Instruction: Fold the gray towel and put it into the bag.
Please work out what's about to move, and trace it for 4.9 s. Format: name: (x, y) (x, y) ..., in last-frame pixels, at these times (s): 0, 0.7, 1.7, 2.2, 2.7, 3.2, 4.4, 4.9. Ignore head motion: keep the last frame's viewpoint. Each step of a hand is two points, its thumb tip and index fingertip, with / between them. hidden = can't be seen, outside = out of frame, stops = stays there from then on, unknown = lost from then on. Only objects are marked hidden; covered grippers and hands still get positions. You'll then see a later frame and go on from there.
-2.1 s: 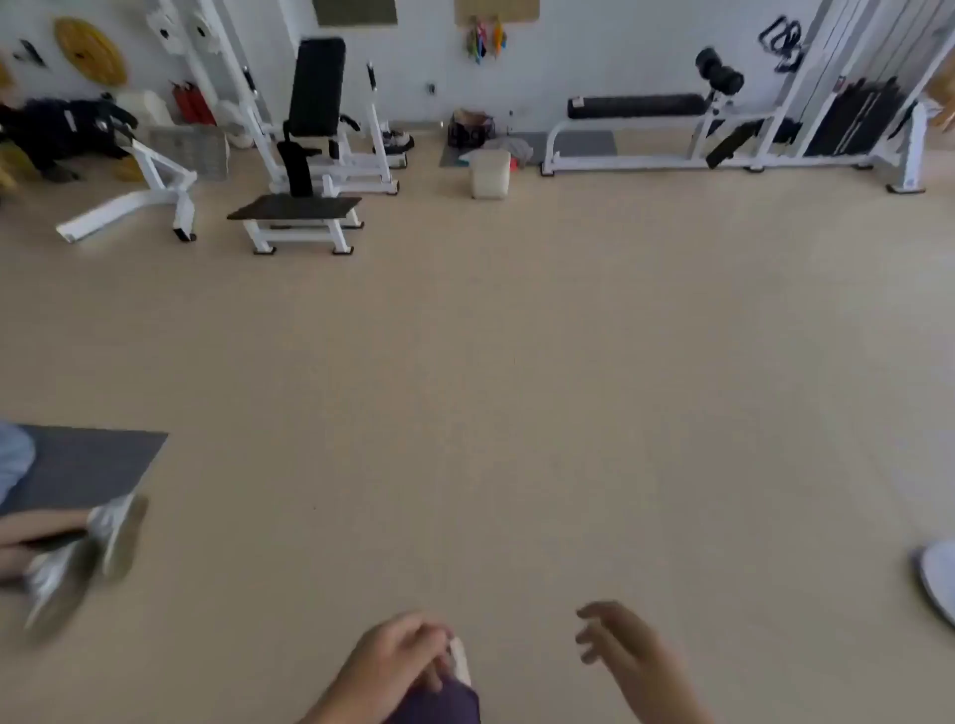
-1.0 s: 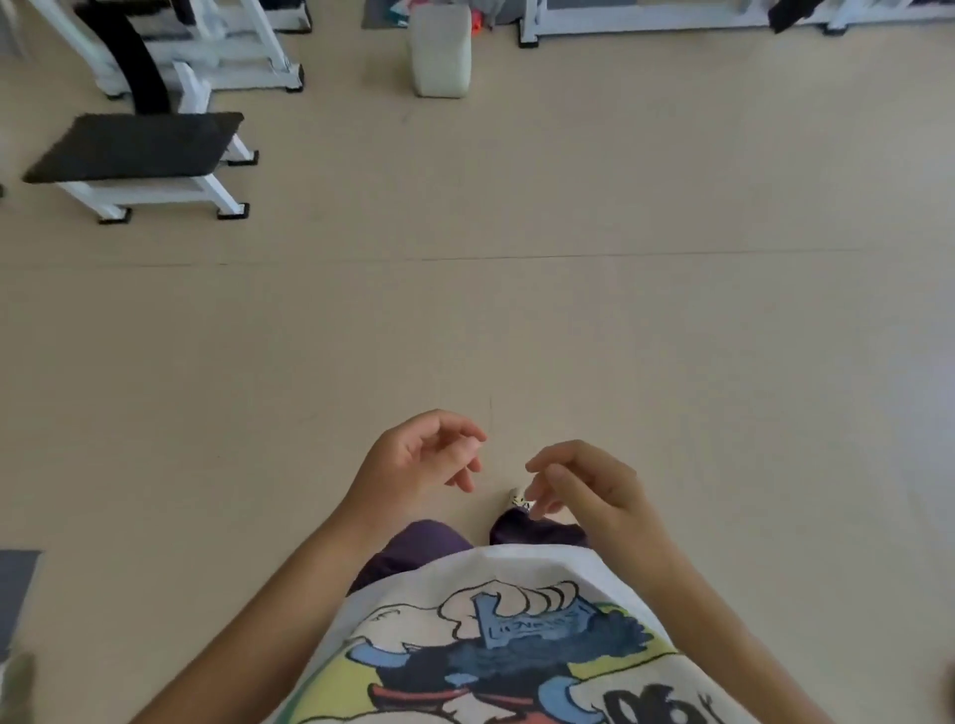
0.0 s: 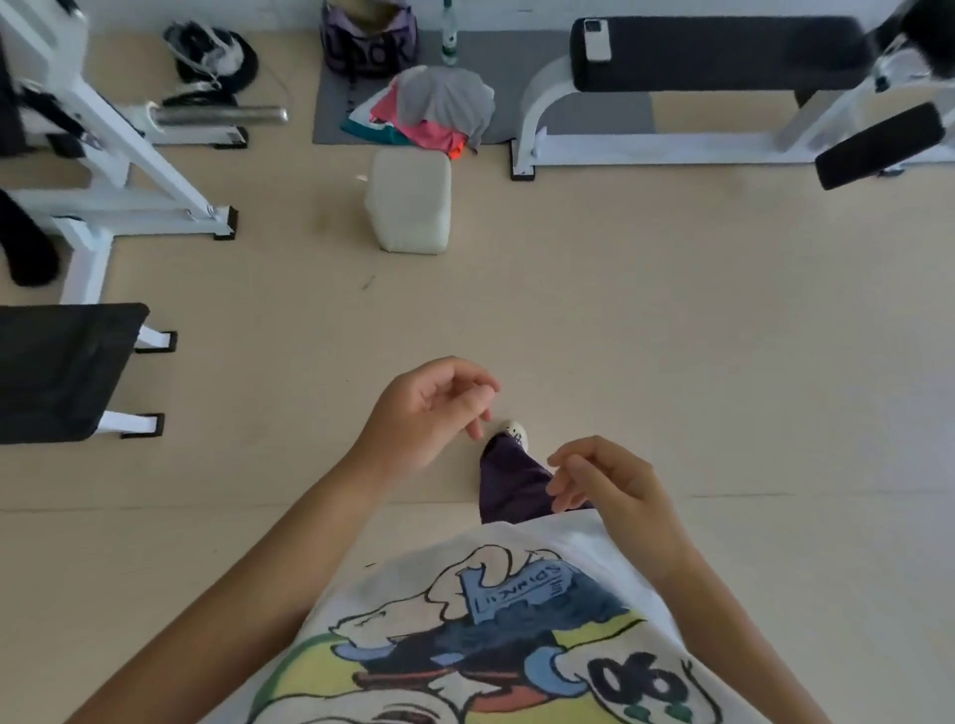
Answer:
gray towel: (446, 99) (446, 99) (446, 99) (446, 99) (443, 90) (451, 93) (456, 73) outside
left hand: (484, 395)/(494, 396) outside outside outside/(404, 9) (435, 65)/(421, 72) (436, 71)/(426, 70) (432, 63)/(425, 66) outside
right hand: (572, 463)/(552, 468) outside outside (435, 15)/(447, 18) (442, 61)/(453, 69) (462, 71)/(468, 74) (476, 66)/(482, 68) outside

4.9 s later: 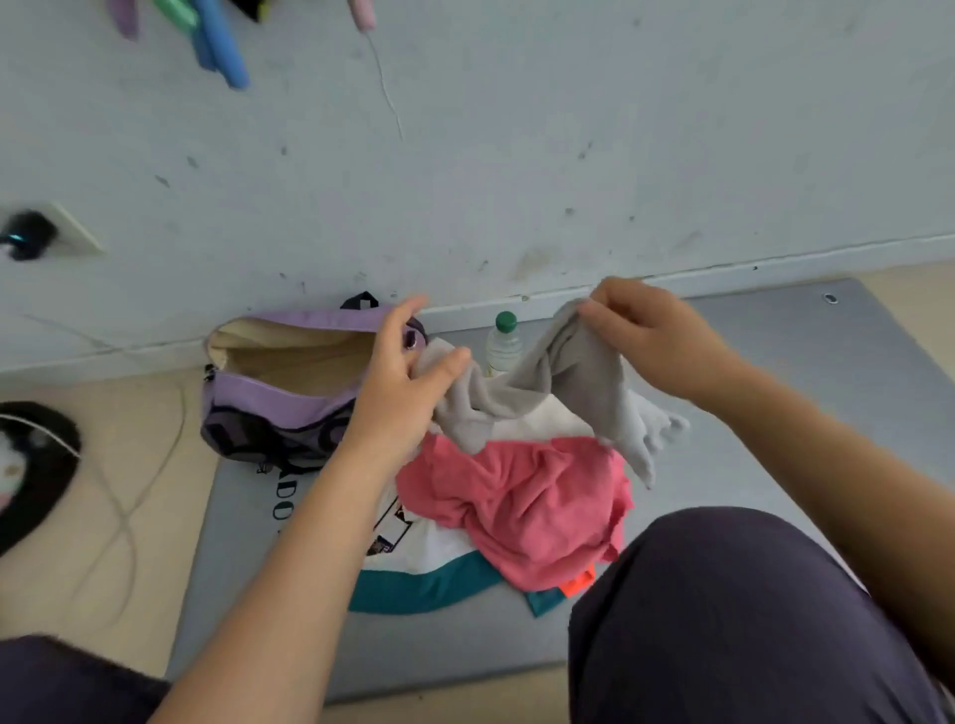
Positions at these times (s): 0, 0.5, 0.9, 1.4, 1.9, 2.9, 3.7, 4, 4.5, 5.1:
gray towel: (552, 382) hidden hidden outside (148, 668) (309, 560) (314, 514) (335, 618) (353, 489) (371, 496)

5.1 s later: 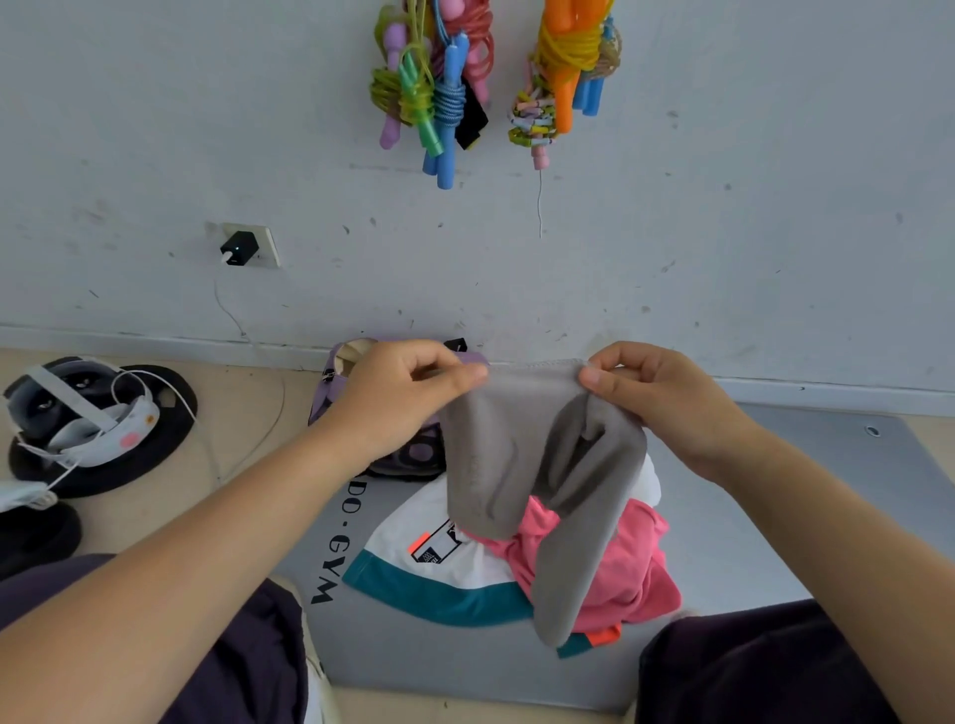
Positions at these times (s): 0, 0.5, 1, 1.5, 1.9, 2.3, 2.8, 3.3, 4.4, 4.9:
gray towel: (546, 463) (490, 521) (496, 461) (483, 479) (482, 495) (496, 511) (512, 494) (519, 537) (515, 499) (516, 478)
left hand: (480, 365)/(472, 385) (541, 426)/(527, 441) (513, 370)/(496, 334) (434, 299)/(421, 338) (521, 388)/(487, 407) (485, 381)/(477, 345) (514, 396)/(507, 390) (520, 401)/(536, 399) (461, 366)/(468, 369) (507, 427)/(506, 400)
right hand: (580, 374)/(582, 384) (540, 418)/(544, 406) (546, 412)/(544, 422) (553, 404)/(549, 419) (541, 420)/(536, 430) (542, 422)/(543, 412) (527, 432)/(528, 429) (521, 415)/(539, 414) (544, 437)/(558, 435) (550, 408)/(554, 412)

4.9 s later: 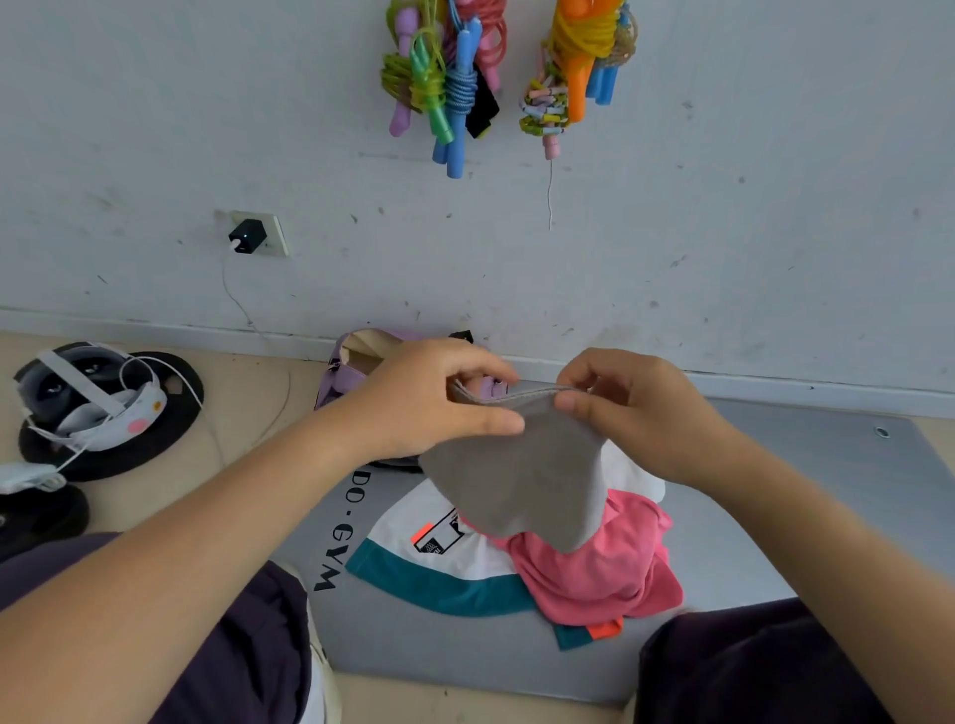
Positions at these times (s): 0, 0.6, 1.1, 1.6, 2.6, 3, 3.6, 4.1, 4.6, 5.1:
gray towel: (522, 467) (463, 421) (511, 438) (509, 424) (530, 470) (501, 456) (546, 417) (543, 465) (536, 401) (523, 390)
left hand: (514, 416)/(513, 390) (406, 322)/(408, 324) (392, 363)/(397, 371) (387, 324)/(358, 339) (527, 364)/(545, 371) (485, 365)/(490, 346) (468, 351)/(472, 353) (537, 394)/(544, 386) (476, 321)/(479, 336) (483, 367)/(489, 323)
right hand: (558, 398)/(562, 402) (600, 412)/(604, 407) (637, 362)/(636, 364) (644, 345)/(658, 365) (546, 380)/(556, 379) (595, 405)/(597, 395) (604, 369)/(602, 345) (661, 272)/(641, 314) (606, 325)/(602, 333) (587, 372)/(584, 328)

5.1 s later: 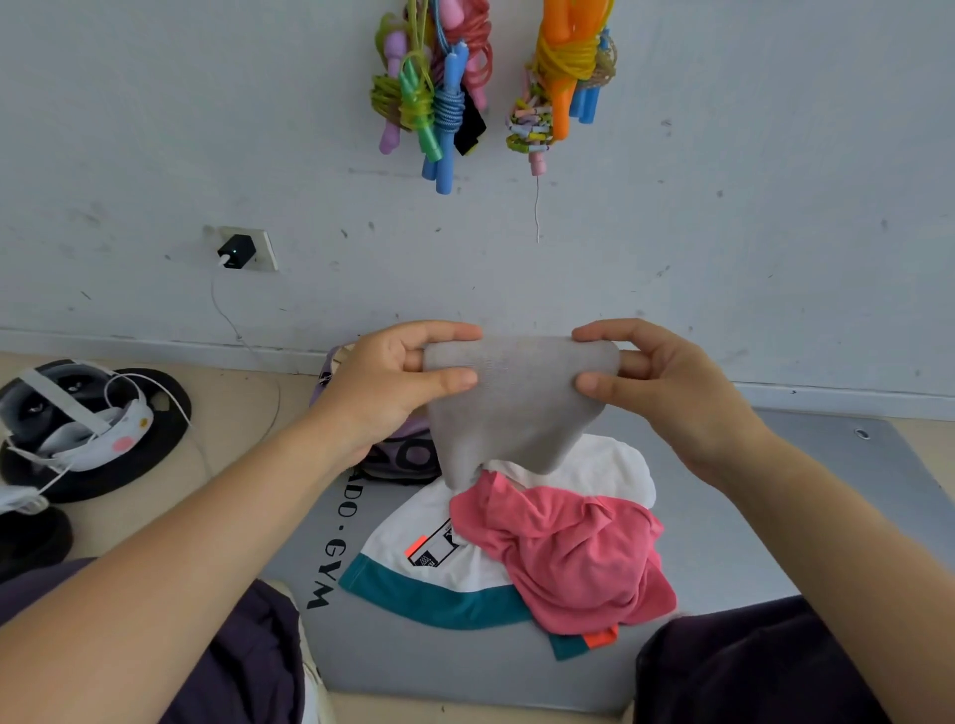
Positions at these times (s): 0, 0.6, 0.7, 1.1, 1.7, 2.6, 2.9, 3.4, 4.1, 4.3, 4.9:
gray towel: (516, 402) (525, 432) (525, 450) (521, 403) (535, 382) (535, 412) (543, 390) (438, 284) (390, 382) (397, 395) (356, 400)
left hand: (477, 380)/(481, 336) (476, 341)/(467, 365) (481, 331)/(492, 355) (472, 376)/(494, 362) (477, 388)/(473, 346) (469, 363)/(466, 365) (466, 348)/(454, 343) (429, 235)/(447, 240) (371, 419)/(350, 415) (367, 426)/(352, 424) (364, 417)/(354, 415)
right hand: (577, 382)/(573, 340) (599, 345)/(588, 382) (604, 334)/(591, 378) (575, 396)/(552, 365) (601, 355)/(589, 313) (591, 372)/(590, 389) (579, 354)/(601, 374) (464, 244)/(474, 267) (410, 393)/(411, 388) (396, 395)/(412, 390) (360, 401)/(367, 404)

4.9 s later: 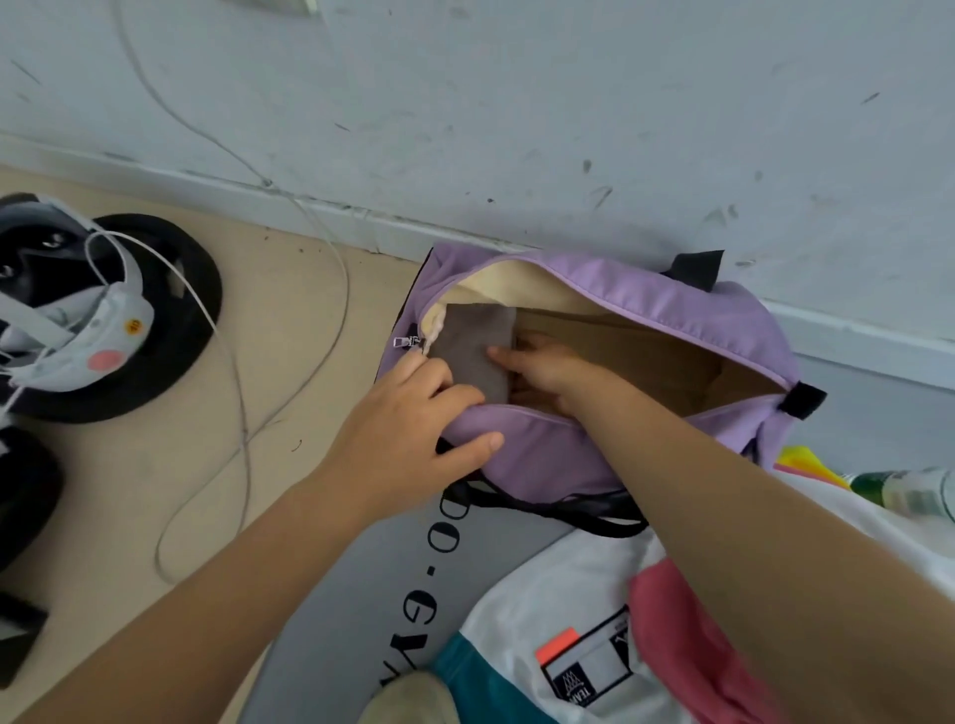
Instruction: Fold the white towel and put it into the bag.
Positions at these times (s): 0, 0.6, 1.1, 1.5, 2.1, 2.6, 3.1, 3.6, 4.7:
white towel: (880, 530) (880, 530) (875, 558) outside outside (947, 577) outside outside outside
left hand: (493, 432)/(471, 401) (810, 594)/(785, 535) outside unknown
right hand: (480, 348)/(490, 344) (866, 627)/(909, 595) outside unknown

